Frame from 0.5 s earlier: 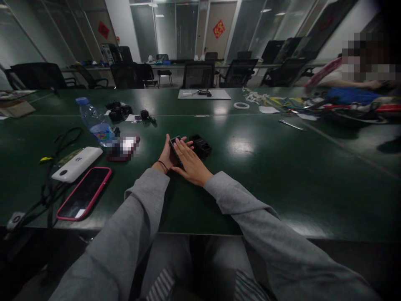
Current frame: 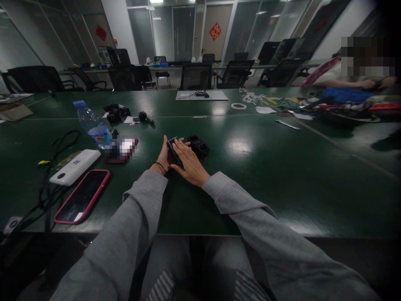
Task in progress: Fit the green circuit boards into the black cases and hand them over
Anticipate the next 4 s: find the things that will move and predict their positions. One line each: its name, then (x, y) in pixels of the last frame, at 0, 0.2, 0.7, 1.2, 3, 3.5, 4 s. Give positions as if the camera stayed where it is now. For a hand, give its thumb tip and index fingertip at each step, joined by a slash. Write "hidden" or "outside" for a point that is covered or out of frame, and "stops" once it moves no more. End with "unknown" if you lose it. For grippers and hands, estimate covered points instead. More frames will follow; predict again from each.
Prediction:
green circuit board with small screen: (174, 149) (176, 150) (182, 143) (174, 143) (171, 144) (172, 144) (176, 145)
black plastic case: (199, 146) (199, 146) (199, 146) (197, 146) (241, 148) (273, 155) (365, 173)
left hand: (166, 135)/(185, 137) (166, 135)/(185, 138) (176, 138)/(184, 141) (172, 138)/(175, 138) (168, 138)/(170, 139) (169, 138)/(171, 140) (169, 137)/(175, 140)
right hand: (171, 165)/(173, 143) (176, 162)/(174, 143) (189, 148)/(187, 140) (194, 152)/(201, 137) (242, 153)/(248, 142) unknown

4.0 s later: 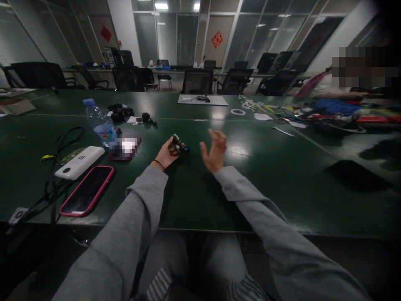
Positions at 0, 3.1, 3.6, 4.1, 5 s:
green circuit board with small screen: (179, 145) hidden hidden hidden (188, 149)
black plastic case: (357, 176) (357, 176) hidden hidden (188, 151)
left hand: (174, 138)/(179, 141) (184, 140)/(192, 143) (184, 140)/(191, 143) (183, 139)/(191, 143) (189, 147)/(187, 145)

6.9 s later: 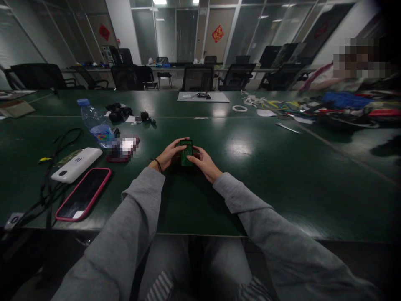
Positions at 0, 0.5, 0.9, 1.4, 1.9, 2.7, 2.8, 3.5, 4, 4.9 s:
left hand: (188, 147)/(189, 139) (187, 147)/(189, 140) (188, 148)/(189, 140) (188, 147)/(189, 139) (188, 147)/(188, 139) (189, 143)/(188, 139) (190, 145)/(189, 139) (189, 146)/(188, 140) (187, 143)/(186, 136) (181, 139)/(190, 143)

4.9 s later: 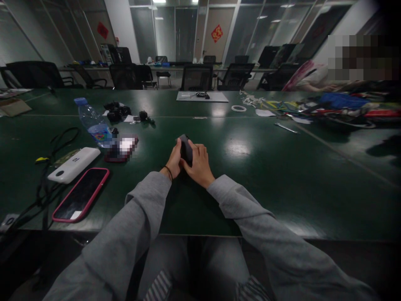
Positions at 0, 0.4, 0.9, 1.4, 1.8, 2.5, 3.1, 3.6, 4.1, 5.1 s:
black plastic case: (185, 150) (178, 148) (179, 148) (179, 148) (180, 148) (179, 148) (180, 148) (184, 151) (191, 143) (196, 146)
left hand: (180, 139)/(189, 142) (167, 139)/(184, 143) (169, 136)/(185, 141) (170, 136)/(187, 141) (171, 137)/(187, 141) (170, 137)/(186, 143) (170, 136)/(188, 144) (174, 137)/(189, 142) (167, 139)/(183, 140) (169, 138)/(183, 138)
right hand: (183, 159)/(189, 141) (184, 158)/(193, 138) (181, 161)/(183, 147) (180, 161)/(181, 148) (180, 161)/(180, 148) (179, 161)/(179, 148) (180, 160)/(183, 146) (182, 160)/(189, 142) (191, 152)/(197, 136) (201, 141)/(196, 140)

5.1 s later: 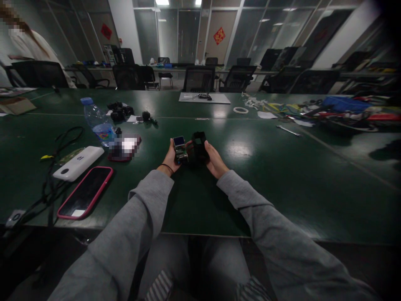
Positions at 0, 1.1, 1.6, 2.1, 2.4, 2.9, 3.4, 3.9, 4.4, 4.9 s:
green circuit board with small screen: (180, 150) (180, 150) (180, 150) (184, 146) (189, 146) (200, 146) (205, 146) stops
black plastic case: (200, 147) hidden (369, 190) stops
left hand: (173, 139)/(186, 138) (173, 139)/(186, 139) (173, 139)/(186, 140) (175, 138)/(191, 141) (177, 135)/(188, 138) (185, 135)/(194, 137) (191, 139)/(199, 140) stops

